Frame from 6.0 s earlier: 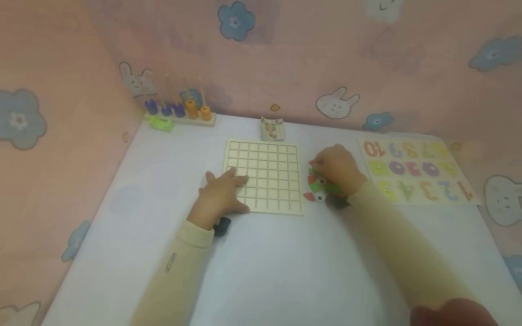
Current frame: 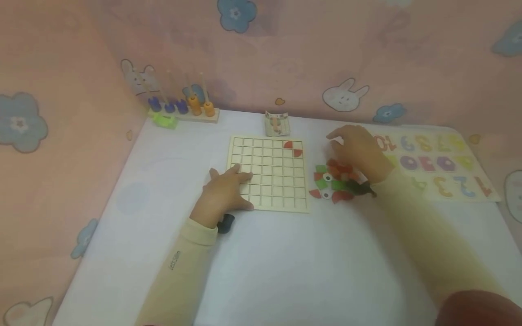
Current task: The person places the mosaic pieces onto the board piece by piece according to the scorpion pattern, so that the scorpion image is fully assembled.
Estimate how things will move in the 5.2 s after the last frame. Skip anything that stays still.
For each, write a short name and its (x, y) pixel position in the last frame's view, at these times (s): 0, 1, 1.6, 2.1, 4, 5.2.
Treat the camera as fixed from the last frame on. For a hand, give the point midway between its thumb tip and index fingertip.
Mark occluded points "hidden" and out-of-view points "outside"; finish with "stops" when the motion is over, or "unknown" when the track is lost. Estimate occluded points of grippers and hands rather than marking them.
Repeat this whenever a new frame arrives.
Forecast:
orange square mosaic piece: hidden (346, 157) (303, 152) (267, 149) stops
right hand: (337, 142) (352, 160) unknown

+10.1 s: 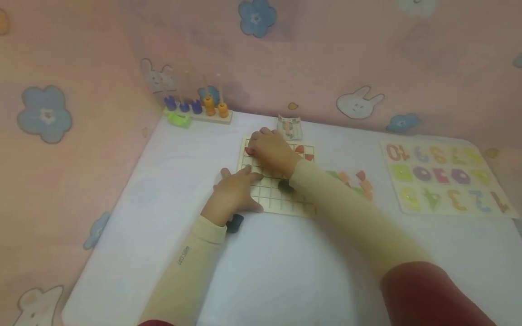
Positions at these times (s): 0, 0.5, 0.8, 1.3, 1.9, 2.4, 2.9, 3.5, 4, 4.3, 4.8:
red quarter-circle mosaic piece: (360, 176) (360, 176) (361, 176) (363, 176) (361, 174) (360, 173) (360, 173) (359, 172) (315, 155) (289, 154) (288, 156)
right hand: (258, 154) (275, 146) (326, 163) (366, 175) (365, 177) (366, 176) (365, 176) (364, 176) (321, 161) (300, 160) (296, 162)

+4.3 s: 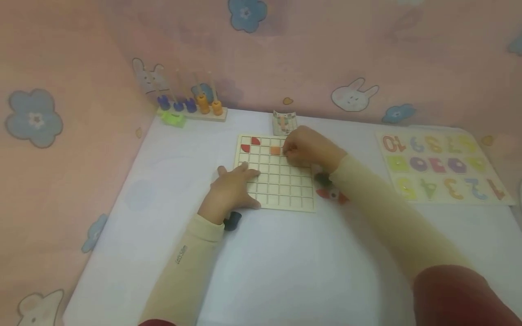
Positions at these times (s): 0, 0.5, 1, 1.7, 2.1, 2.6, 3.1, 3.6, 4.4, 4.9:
red quarter-circle mosaic piece: (322, 193) (322, 193) (322, 193) (322, 193) (321, 194) (320, 197) (291, 170) (265, 168) stops
right hand: (296, 155) (292, 157) (301, 149) (333, 188) (329, 196) (331, 199) (299, 178) (274, 171) stops

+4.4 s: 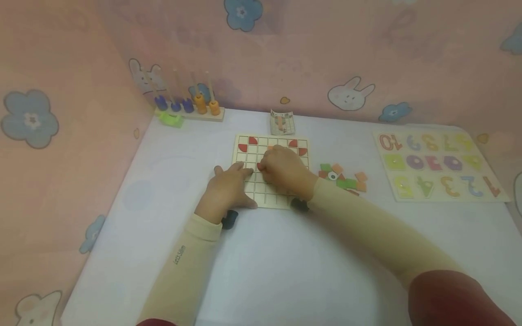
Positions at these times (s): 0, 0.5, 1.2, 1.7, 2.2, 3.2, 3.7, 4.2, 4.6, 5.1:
right hand: (270, 170) (270, 170) (272, 171) (274, 170) (302, 154) (342, 169) stops

